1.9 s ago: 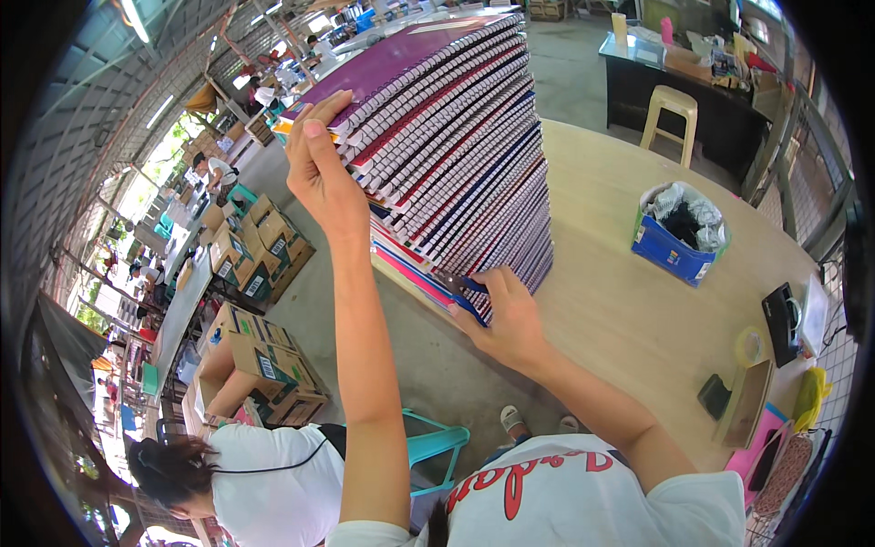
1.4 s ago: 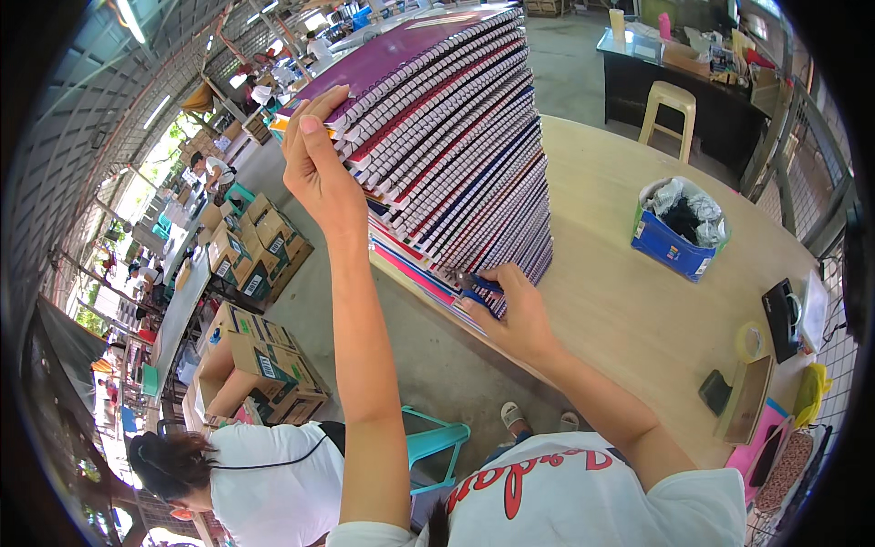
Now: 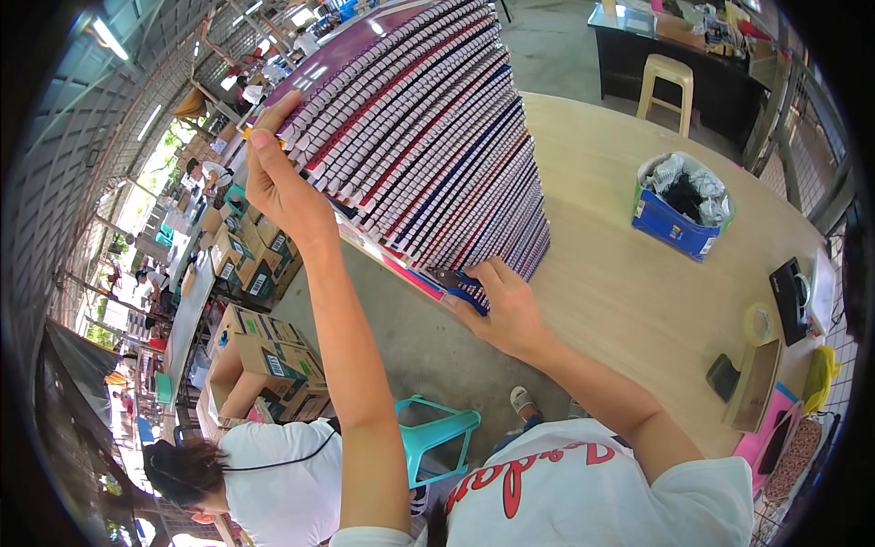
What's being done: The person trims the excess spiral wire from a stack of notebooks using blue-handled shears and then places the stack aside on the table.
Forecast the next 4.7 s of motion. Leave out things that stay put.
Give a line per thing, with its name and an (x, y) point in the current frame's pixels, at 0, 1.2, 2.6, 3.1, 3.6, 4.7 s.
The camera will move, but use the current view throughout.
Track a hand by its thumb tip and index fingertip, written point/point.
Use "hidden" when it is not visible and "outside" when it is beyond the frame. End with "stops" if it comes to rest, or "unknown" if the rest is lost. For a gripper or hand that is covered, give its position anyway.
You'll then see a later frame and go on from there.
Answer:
stack of spiral notebooks: (424, 153) (420, 165) (423, 177) (430, 181) (434, 183) (429, 191)
blue-handled shears: (459, 286) (467, 291) (470, 299) (477, 299) (482, 305) (483, 308)
left hand: (251, 132)/(295, 102) (251, 133)/(294, 98) (249, 133)/(293, 95) (244, 136)/(290, 98) (248, 133)/(282, 110) (241, 132)/(288, 147)
right hand: (453, 301)/(472, 279) (468, 301)/(484, 279) (467, 314)/(481, 293) (475, 313)/(493, 290) (480, 318)/(495, 294) (478, 320)/(492, 303)

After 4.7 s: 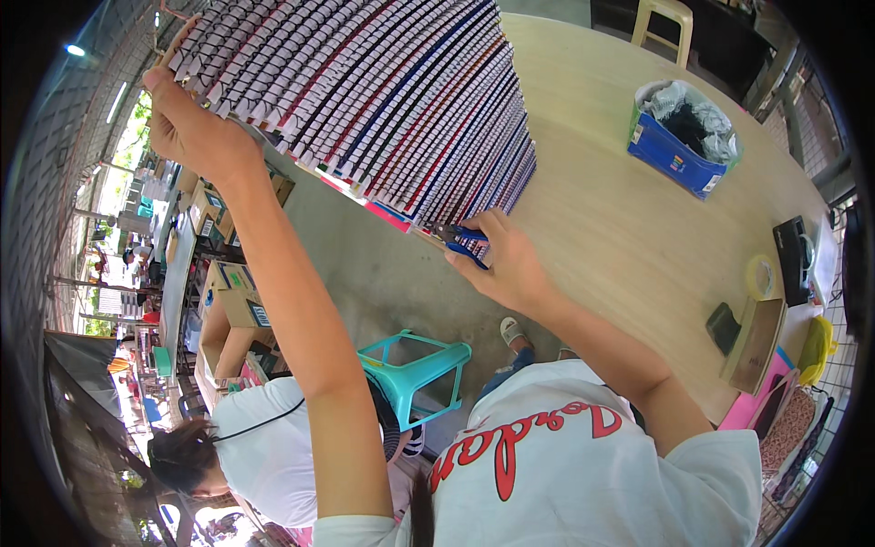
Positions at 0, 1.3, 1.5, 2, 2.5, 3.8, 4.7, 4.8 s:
stack of spiral notebooks: (376, 103) (387, 103) (388, 106) (385, 106) (393, 112) (390, 118) stops
blue-handled shears: (458, 239) (465, 246) (470, 267) (465, 246) (483, 237) (480, 242) (476, 248) (478, 259)
left hand: (144, 80)/(201, 81) (148, 78)/(197, 68) (144, 78)/(190, 59) (147, 78)/(182, 71) (153, 76)/(172, 66) (151, 83)/(155, 78) (151, 80)/(168, 63) (150, 84)/(165, 65)
right hand: (453, 253)/(468, 234) (464, 258)/(479, 236) (458, 260)/(467, 268) (464, 264)/(478, 237) (475, 253)/(487, 231) (477, 257)/(490, 234) (473, 261)/(482, 245) (471, 263)/(480, 257)

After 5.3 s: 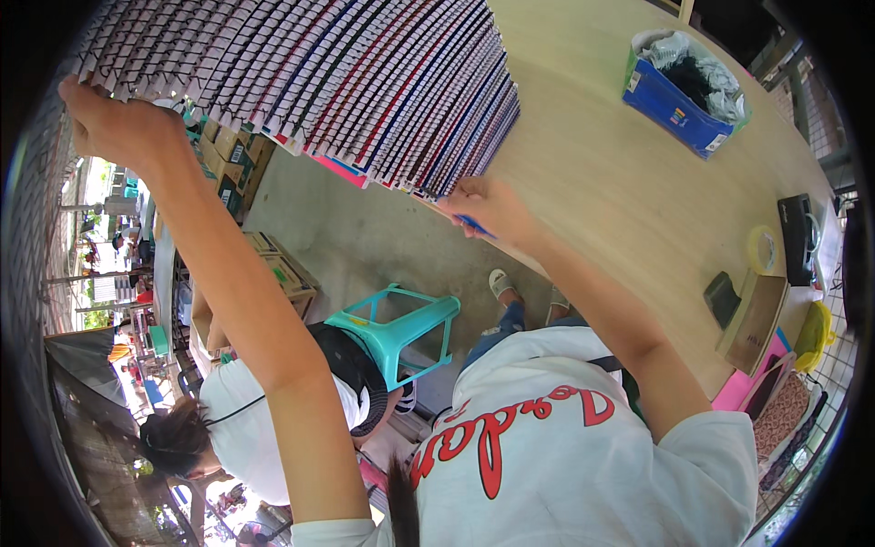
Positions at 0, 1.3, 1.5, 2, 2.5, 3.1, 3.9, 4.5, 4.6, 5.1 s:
blue-handled shears: (463, 219) (459, 206) (459, 201) (458, 200) (455, 209) stops
left hand: (71, 91)/(99, 61) (87, 93)/(85, 70) (74, 83)/(86, 72) (99, 96)/(69, 94) (121, 95)/(67, 103) unknown
right hand: (443, 206)/(454, 211) (464, 222)/(471, 193) (459, 216)/(469, 187) (457, 212)/(463, 185) (457, 220)/(469, 203) (458, 219)/(469, 200) (456, 221)/(466, 200) (463, 220)/(473, 197) stops

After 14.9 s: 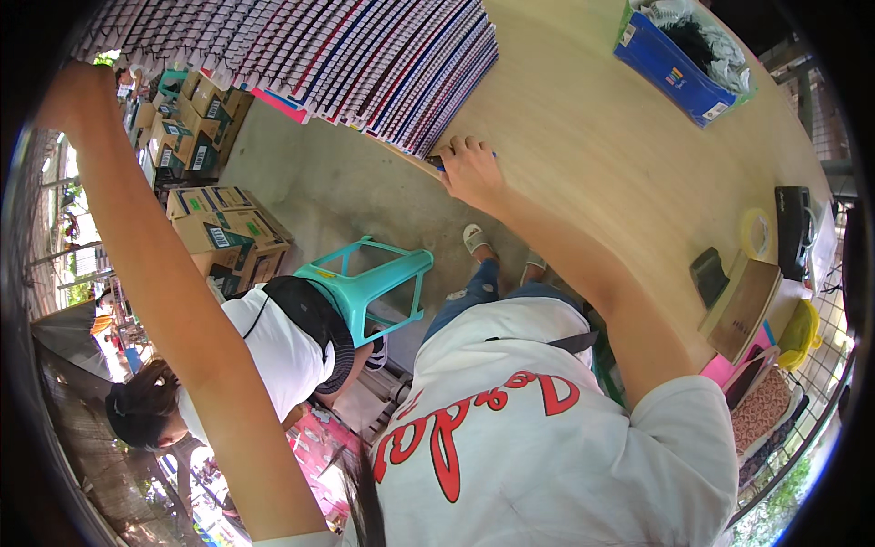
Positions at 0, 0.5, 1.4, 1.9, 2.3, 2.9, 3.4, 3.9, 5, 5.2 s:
stack of spiral notebooks: hidden (350, 32) outside outside outside outside outside outside stops
blue-handled shears: (437, 163) (517, 162) (572, 176) (572, 176) (572, 176) (572, 176) (572, 176) (572, 176) (467, 142) (464, 138)
right hand: (445, 174)/(452, 157) (516, 178)/(528, 155) (459, 77)/(433, 75) outside outside (581, 3)/(568, 9) outside (582, 116)/(602, 96) (463, 160)/(476, 132) (463, 156)/(478, 129)

